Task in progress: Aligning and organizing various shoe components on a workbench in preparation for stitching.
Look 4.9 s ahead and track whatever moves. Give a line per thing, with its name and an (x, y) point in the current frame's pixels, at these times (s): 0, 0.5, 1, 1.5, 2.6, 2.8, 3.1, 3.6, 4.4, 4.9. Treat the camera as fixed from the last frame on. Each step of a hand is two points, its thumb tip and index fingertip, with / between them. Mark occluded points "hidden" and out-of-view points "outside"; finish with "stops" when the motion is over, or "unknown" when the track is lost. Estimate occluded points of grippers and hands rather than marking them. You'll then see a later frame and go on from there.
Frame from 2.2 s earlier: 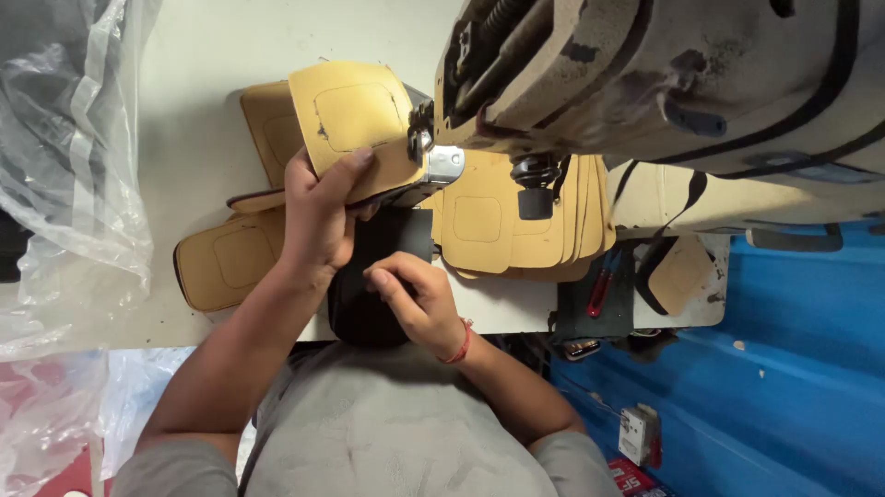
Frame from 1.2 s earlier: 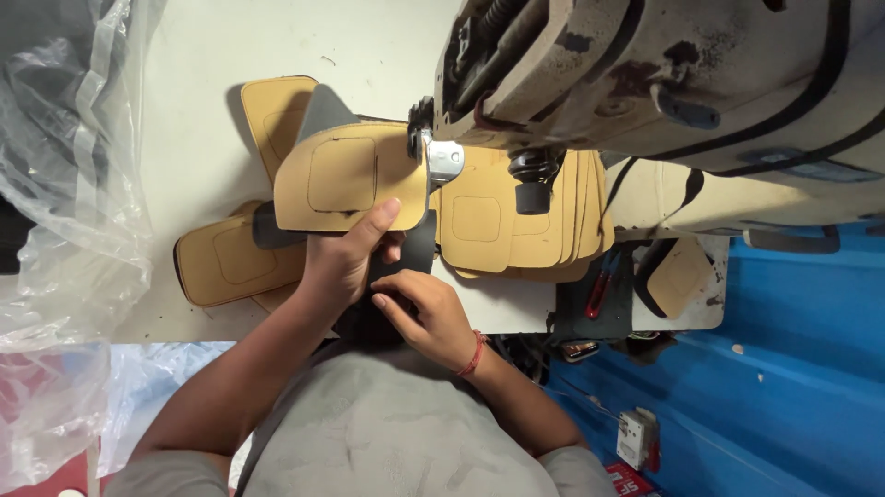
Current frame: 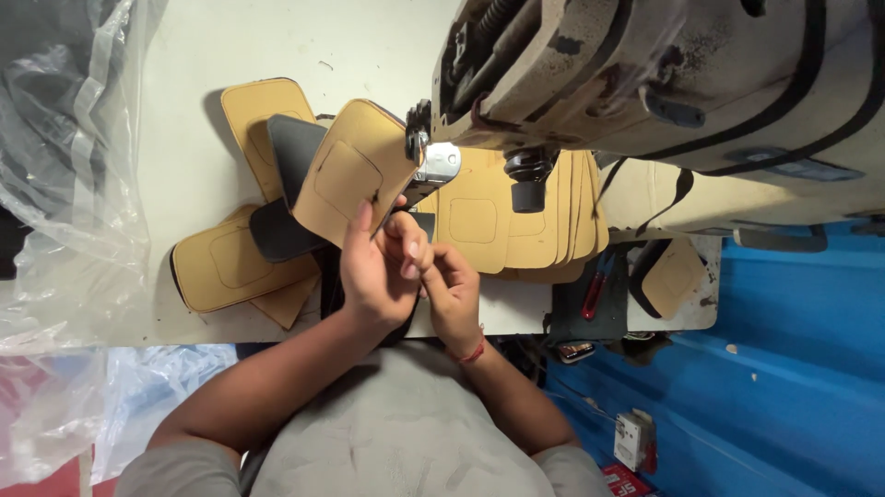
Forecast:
tan shoe panel with black lining: (354, 168) (365, 183) (368, 197) (372, 139) (364, 131) (372, 162) stops
tan shoe panel with black lining: (473, 217) (473, 217) (473, 217) (473, 217) (473, 217) (473, 217) (476, 216) (458, 223) (391, 267) (382, 263)
stitched tan shoe panel: (263, 127) (263, 127) (263, 127) (263, 127) (260, 113) (278, 96) (327, 80) stops
stitched tan shoe panel: (228, 262) (228, 262) (228, 262) (228, 262) (228, 262) (196, 232) (196, 171) (220, 173) stops
left hand: (360, 202)/(403, 204) (347, 195)/(325, 153) (364, 230)/(341, 195) (372, 187)/(341, 140) (350, 233)/(311, 147) (253, 182)/(272, 117) (245, 119)/(245, 57) (389, 276)/(365, 222) (351, 250)/(364, 225) (351, 251)/(359, 228)
right hand: (422, 263)/(415, 259) (392, 263)/(381, 247) (418, 262)/(406, 272) (423, 215)/(410, 234) (612, 263)/(616, 251) (507, 260)/(525, 246) (481, 261)/(520, 215) (474, 252)/(480, 233) (433, 285)/(440, 264) (421, 289)/(436, 263)

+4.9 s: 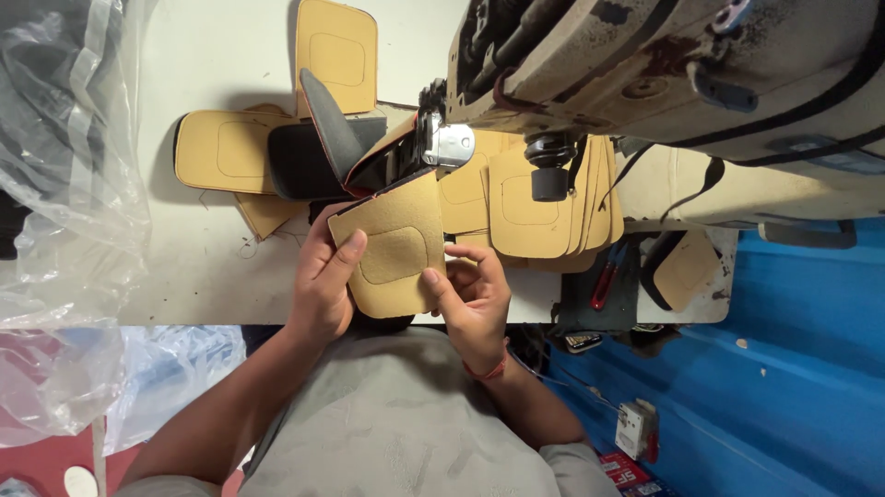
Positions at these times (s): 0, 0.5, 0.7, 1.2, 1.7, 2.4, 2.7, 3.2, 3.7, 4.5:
tan shoe panel with black lining: (393, 248) (391, 252) (389, 251) (380, 223) (380, 217) (383, 213) (379, 213) (382, 176) (378, 127) (362, 147)
left hand: (360, 235)/(369, 211) (358, 240)/(372, 218) (356, 236)/(369, 216) (352, 197)/(364, 184) (350, 187)/(362, 173) (353, 201)/(365, 167) (371, 235)/(381, 213) (377, 217)/(390, 207) (379, 156)/(395, 149) (365, 175)/(375, 171)
right hand: (431, 275)/(446, 250) (432, 281)/(449, 257) (448, 266)/(454, 247) (438, 209)/(429, 220) (737, 241)/(776, 233) (441, 263)/(427, 251) (426, 281)/(418, 275) (434, 246)/(418, 250) (436, 199)/(420, 205) (394, 277)/(388, 273)

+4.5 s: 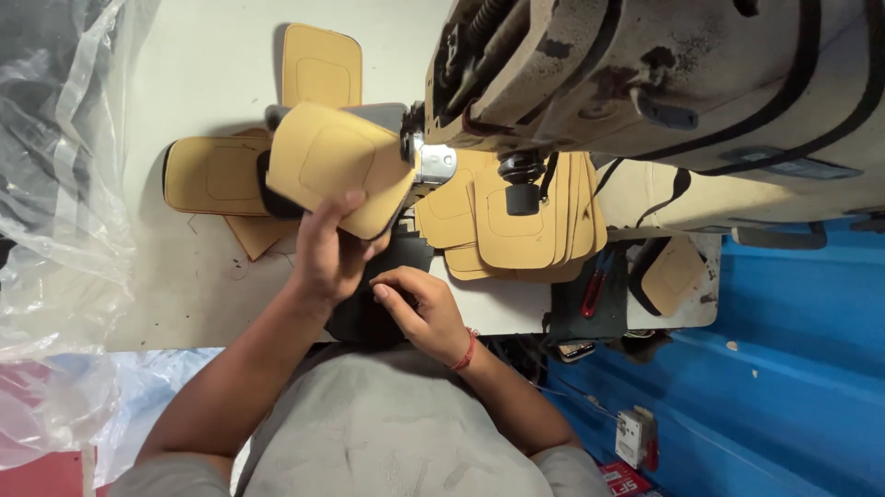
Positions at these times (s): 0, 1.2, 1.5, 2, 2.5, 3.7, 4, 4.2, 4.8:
tan shoe panel with black lining: (340, 166) (347, 151) (337, 164) (339, 173) (359, 202) (361, 105) (360, 101) (370, 108) (348, 178)
left hand: (346, 192)/(356, 188) (342, 174)/(363, 187) (340, 185)/(370, 233) (358, 284)/(349, 277) (351, 221)/(325, 190) (367, 151)/(337, 106) (366, 145)/(336, 101) (368, 137)/(338, 87) (379, 286)/(345, 241)
right hand: (380, 291)/(373, 288) (372, 296)/(370, 290) (393, 285)/(389, 282) (417, 261)/(400, 251) (397, 267)/(397, 279) (721, 237)/(746, 220) (721, 240)/(752, 224) (608, 227)/(618, 224) (511, 238)/(524, 236)

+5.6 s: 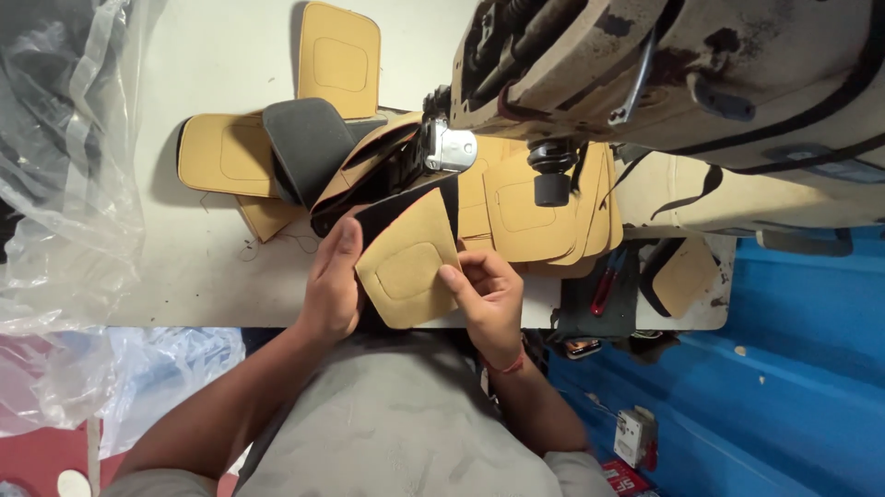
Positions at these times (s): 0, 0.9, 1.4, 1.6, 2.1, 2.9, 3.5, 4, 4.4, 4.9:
tan shoe panel with black lining: (408, 262) (395, 261) (385, 268) (383, 263) (383, 265) (395, 277) (395, 263) (382, 255) (385, 254) (386, 229)
left hand: (360, 225)/(391, 206) (331, 242)/(372, 220) (330, 234)/(354, 209) (313, 244)/(362, 213) (357, 259)/(372, 228) (323, 239)/(371, 220) (317, 254)/(383, 228) (347, 239)/(368, 218) (358, 235)/(374, 215) (365, 200)/(380, 182)
right hand: (446, 271)/(448, 265) (444, 270)/(441, 262) (431, 271)/(437, 271) (431, 272)/(440, 274) (427, 278)/(436, 281) (451, 289)/(452, 285) (446, 266)/(447, 267) (438, 256)/(452, 242) (438, 256)/(437, 253) (439, 226)/(430, 229)

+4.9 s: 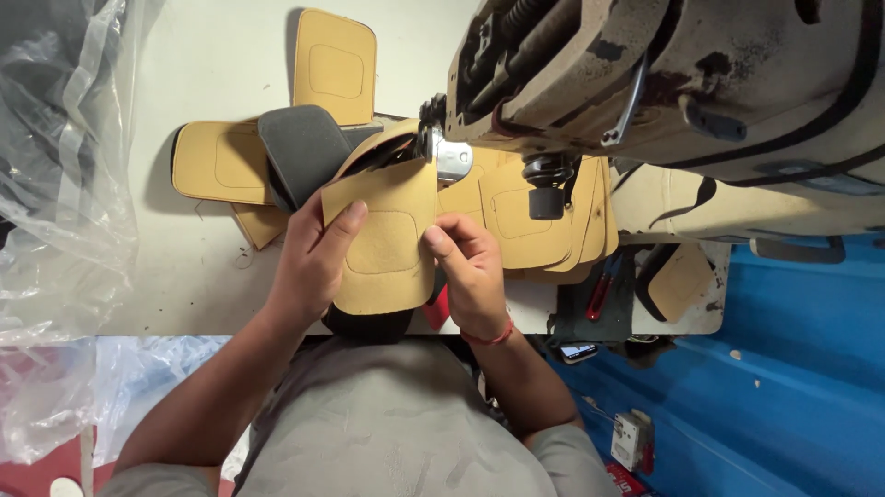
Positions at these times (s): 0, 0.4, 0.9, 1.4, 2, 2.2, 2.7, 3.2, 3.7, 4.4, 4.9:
tan shoe panel with black lining: (380, 237) (377, 226) (381, 221) (377, 209) (376, 199) (377, 187) (373, 143) (368, 107) (348, 127) (354, 174) (352, 158)
left hand: (359, 208)/(374, 190) (353, 193)/(371, 180) (351, 183)/(371, 165) (369, 224)/(372, 190) (357, 228)/(379, 208) (362, 210)/(383, 199) (369, 164)/(384, 153) (370, 128)/(381, 115) (341, 149)/(361, 139) (365, 197)/(368, 204) (383, 179)/(375, 171)
right hand: (433, 233)/(425, 236) (607, 267)/(616, 258) (711, 263)/(725, 239) (430, 274)/(436, 242) (421, 268)/(405, 278) (424, 257)/(406, 267) (425, 215)/(414, 225) (404, 255)/(393, 252) (412, 277)/(407, 279) stops

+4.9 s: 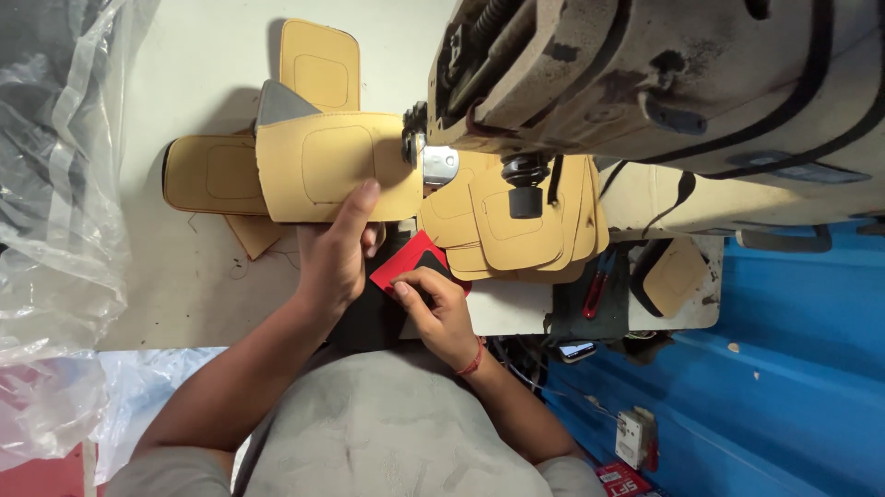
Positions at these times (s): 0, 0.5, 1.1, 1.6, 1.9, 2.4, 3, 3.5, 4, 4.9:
tan shoe panel with black lining: (339, 167) (340, 155) (347, 186) (354, 200) (362, 205) (366, 164) (359, 109) (358, 80) (371, 104) (371, 104)
left hand: (369, 187)/(362, 179) (355, 168)/(374, 177) (302, 169)/(271, 145) (334, 211)/(319, 191) (346, 232)/(334, 216) (372, 206)/(351, 167) (369, 152)/(349, 114) (364, 123)/(340, 82) (369, 278)/(350, 243) (376, 262)/(393, 229)
right hand: (399, 287)/(396, 288) (401, 287)/(398, 285) (407, 266)/(394, 254) (388, 276)/(382, 272) (411, 272)/(393, 271) (425, 226)/(410, 232) (755, 240)/(780, 221) (734, 235)/(744, 217) (413, 306)/(433, 223) (423, 279)/(436, 254)

